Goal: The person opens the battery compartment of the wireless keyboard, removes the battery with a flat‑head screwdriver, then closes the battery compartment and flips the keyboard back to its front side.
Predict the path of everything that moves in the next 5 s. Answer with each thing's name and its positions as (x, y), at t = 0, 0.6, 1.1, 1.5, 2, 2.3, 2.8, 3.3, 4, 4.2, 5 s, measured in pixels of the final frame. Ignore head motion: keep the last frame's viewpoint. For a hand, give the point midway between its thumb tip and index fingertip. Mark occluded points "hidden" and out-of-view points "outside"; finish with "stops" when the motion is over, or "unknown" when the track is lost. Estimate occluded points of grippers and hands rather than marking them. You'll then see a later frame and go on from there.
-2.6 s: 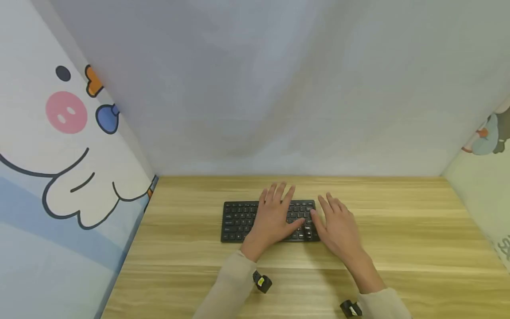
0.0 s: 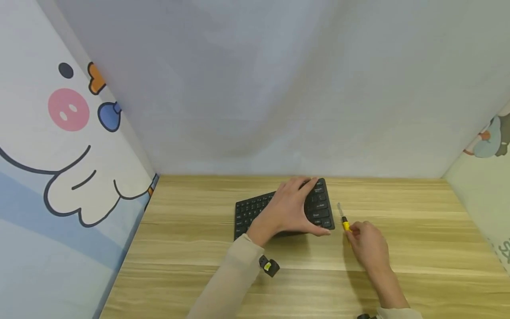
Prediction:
black wireless keyboard: (282, 212) (282, 205) (282, 204) (281, 204) (276, 202) (274, 202) (276, 202) (277, 202) (272, 207) (271, 207) (269, 212)
left hand: (316, 201) (304, 186) (293, 181) (284, 179) (269, 175) (263, 176) (264, 177) (262, 175) (241, 182) (235, 184) (224, 201)
right hand: (340, 228) (340, 228) (340, 228) (340, 228) (339, 227) (329, 220) (294, 221) (285, 226) (293, 227) (296, 224) (304, 219)

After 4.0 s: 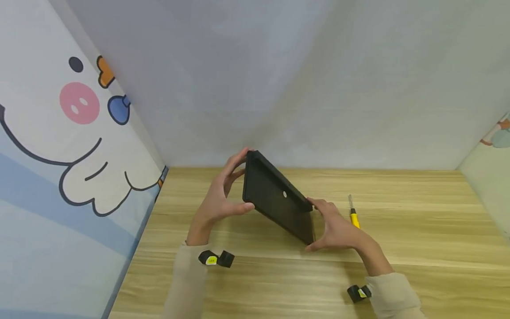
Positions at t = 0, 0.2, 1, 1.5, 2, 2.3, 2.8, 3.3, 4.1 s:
black wireless keyboard: (279, 199) (277, 199) (276, 204) (277, 211) (277, 216) (277, 217) (277, 214) stops
left hand: (247, 174) (242, 176) (231, 193) (231, 204) (233, 211) (235, 212) (235, 210) (235, 209) (244, 196)
right hand: (300, 219) (303, 217) (311, 211) (314, 211) (313, 213) (312, 214) (310, 211) (310, 210) (306, 196)

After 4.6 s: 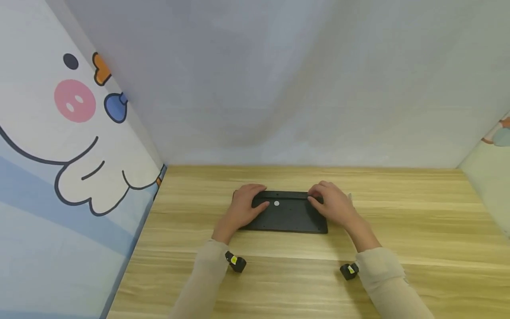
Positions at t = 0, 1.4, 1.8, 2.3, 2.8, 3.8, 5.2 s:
small black battery cover: (308, 194) (308, 194) (307, 194) (307, 193) (307, 194) (308, 192) (309, 182)
left hand: (264, 193) (275, 194) unknown
right hand: (302, 195) (300, 193) (300, 192) (301, 192) (301, 192) (301, 190) (305, 182)

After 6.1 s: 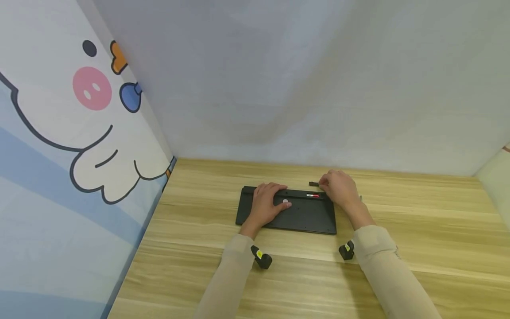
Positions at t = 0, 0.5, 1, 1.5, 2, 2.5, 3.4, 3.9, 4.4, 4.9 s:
yellow-handled flat-head screwdriver: (364, 220) (364, 220) (364, 220) (364, 220) (364, 220) (365, 221) (369, 217) (366, 206) (360, 198) (352, 198)
right hand: (313, 184) (315, 184) (322, 185) (331, 190) (343, 200) (354, 212) (355, 210) (352, 202) (344, 196) (334, 196)

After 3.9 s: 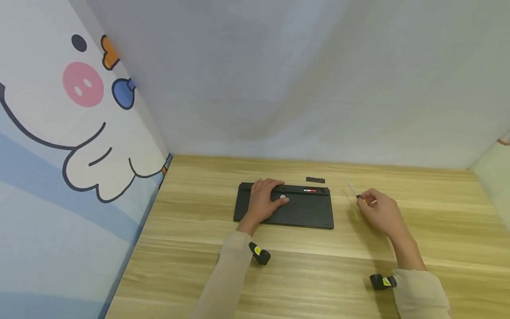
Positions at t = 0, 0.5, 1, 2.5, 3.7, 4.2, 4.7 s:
yellow-handled flat-head screwdriver: (363, 200) (356, 193) (349, 193) (333, 181) (341, 186) stops
right hand: (349, 196) (341, 191) (331, 191) (318, 187) (325, 190) stops

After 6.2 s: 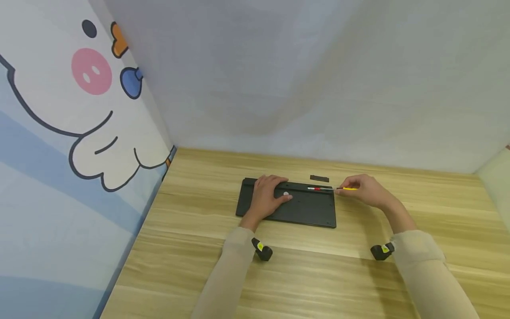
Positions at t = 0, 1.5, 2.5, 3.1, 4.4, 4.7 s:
yellow-handled flat-head screwdriver: (347, 189) (347, 189) (346, 191) (345, 190) (358, 194) (363, 205)
right hand: (329, 192) (329, 190) (329, 193) (329, 192) (342, 193) (348, 197)

